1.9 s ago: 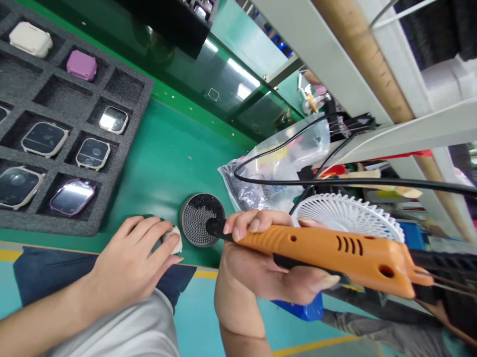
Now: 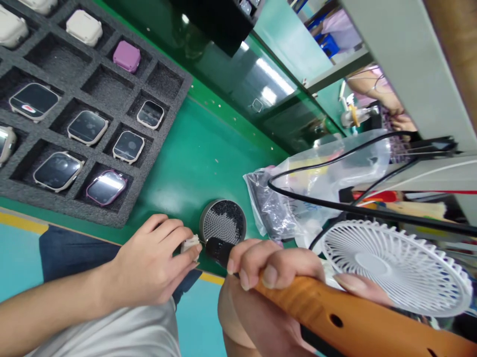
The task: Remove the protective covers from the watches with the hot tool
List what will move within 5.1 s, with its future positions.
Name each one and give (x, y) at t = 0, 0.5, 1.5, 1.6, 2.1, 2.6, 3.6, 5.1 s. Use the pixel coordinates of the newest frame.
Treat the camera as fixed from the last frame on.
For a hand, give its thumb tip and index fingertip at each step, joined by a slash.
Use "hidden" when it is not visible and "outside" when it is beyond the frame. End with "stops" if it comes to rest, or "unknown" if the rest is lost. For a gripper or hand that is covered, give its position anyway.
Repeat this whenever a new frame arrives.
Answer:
cream smartwatch: (10, 28) (10, 28) (10, 28) (10, 28) (10, 28) outside hidden (195, 234)
left hand: (192, 262)/(198, 249) (192, 263)/(198, 249) (155, 191)/(155, 179) (122, 107)/(118, 100) (101, 71)/(91, 45) (23, 42)/outside (228, 265)/(229, 265) (188, 238)/(190, 236)
right hand: outside/(354, 284) (354, 342)/(334, 289) outside/(358, 316) (344, 349)/(323, 310) (351, 308)/(291, 318) unknown

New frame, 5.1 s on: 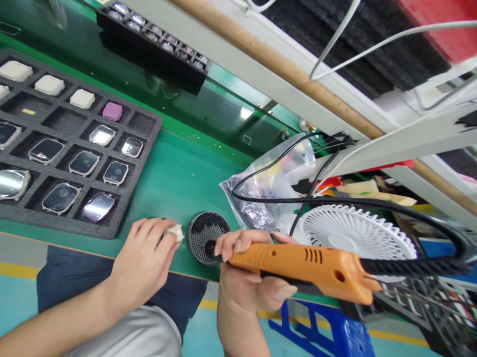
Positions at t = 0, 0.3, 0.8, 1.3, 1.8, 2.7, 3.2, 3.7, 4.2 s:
cream smartwatch: (174, 234) (175, 246) (173, 252) (172, 251) (170, 252) (176, 247) (177, 247) (178, 253) (177, 252)
left hand: (174, 243)/(176, 241) (174, 255)/(182, 249) (179, 264)/(183, 257) (179, 263)/(184, 257) (179, 263)/(180, 259) (169, 259)/(182, 250) (177, 260)/(180, 252) (176, 269)/(186, 261) (177, 270)/(187, 259)
right hand: (291, 288)/(278, 236) (307, 297)/(292, 242) (329, 330)/(264, 239) (301, 314)/(248, 240) (265, 310)/(231, 238) (303, 301)/(268, 242) (304, 306)/(267, 243) (352, 330)/(278, 251) (336, 323)/(255, 243)

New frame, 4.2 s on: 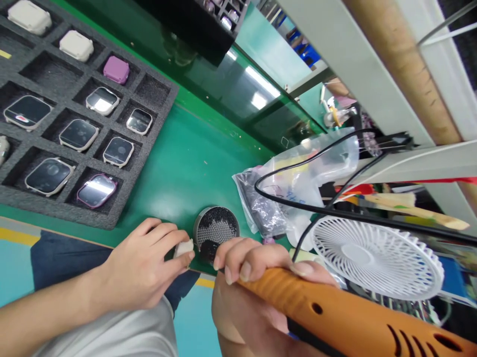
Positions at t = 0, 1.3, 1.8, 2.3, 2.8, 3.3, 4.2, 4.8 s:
cream smartwatch: (183, 249) (183, 240) stops
left hand: (181, 266)/(193, 255) (186, 248)/(188, 243) (186, 255)/(193, 247) (183, 258)/(192, 247) (183, 257)/(192, 247) (183, 260)/(190, 244) (182, 252)/(191, 243) (181, 252)/(193, 244)

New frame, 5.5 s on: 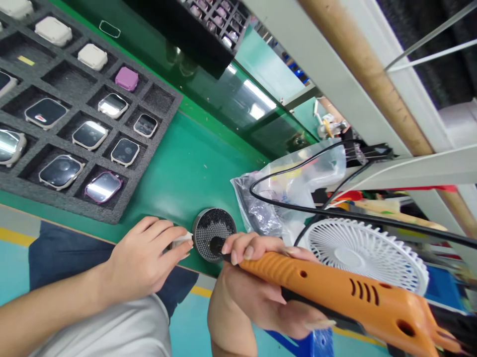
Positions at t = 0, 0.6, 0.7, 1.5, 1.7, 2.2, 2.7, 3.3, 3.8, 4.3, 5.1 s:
left hand: (178, 253)/(191, 245) (179, 257)/(192, 250) (179, 257)/(191, 251) (178, 257)/(191, 250) (177, 257)/(190, 251) (166, 256)/(191, 247) (185, 258)/(187, 245) stops
right hand: (343, 334)/(298, 254) outside/(288, 252) (389, 353)/(288, 251) (293, 297)/(267, 255) (294, 298)/(262, 251) (369, 338)/(304, 252) (343, 325)/(290, 251) outside/(307, 265) (342, 321)/(285, 250) (296, 283)/(276, 252) (291, 295)/(263, 250)

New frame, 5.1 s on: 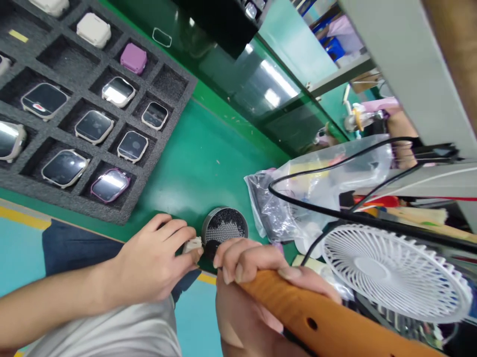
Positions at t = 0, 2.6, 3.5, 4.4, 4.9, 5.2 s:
cream smartwatch: (192, 246) (80, 59) stops
cream smartwatch: hidden (179, 215) (201, 246) (201, 247) (204, 244) (204, 242)
left hand: (194, 263)/(200, 251) (162, 231)/(177, 212) (196, 256)/(211, 250) (200, 258)/(208, 249) (206, 253)/(209, 240) (210, 249)/(210, 246)
right hand: (329, 335)/(294, 275) outside/(344, 266) outside/(373, 294) outside/(326, 276) outside/(374, 304) outside/(369, 314)

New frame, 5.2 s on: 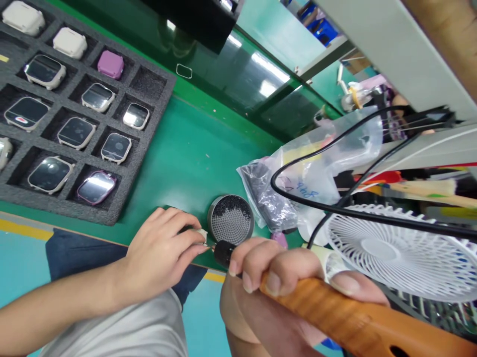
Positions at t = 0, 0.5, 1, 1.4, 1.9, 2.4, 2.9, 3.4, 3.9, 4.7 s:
left hand: (204, 243)/(204, 241) (202, 241)/(204, 240) (199, 252)/(207, 241) (198, 248)/(204, 242) (196, 249)/(203, 243) (181, 247)/(205, 245) (200, 251)/(202, 238) (199, 259)/(206, 247) stops
right hand: (393, 347)/(345, 285) outside/(335, 282) outside/(322, 259) (406, 348)/(289, 241) (379, 341)/(279, 241) (407, 339)/(337, 247) (367, 312)/(311, 239) outside/(318, 260) (358, 332)/(295, 246) outside/(282, 247)

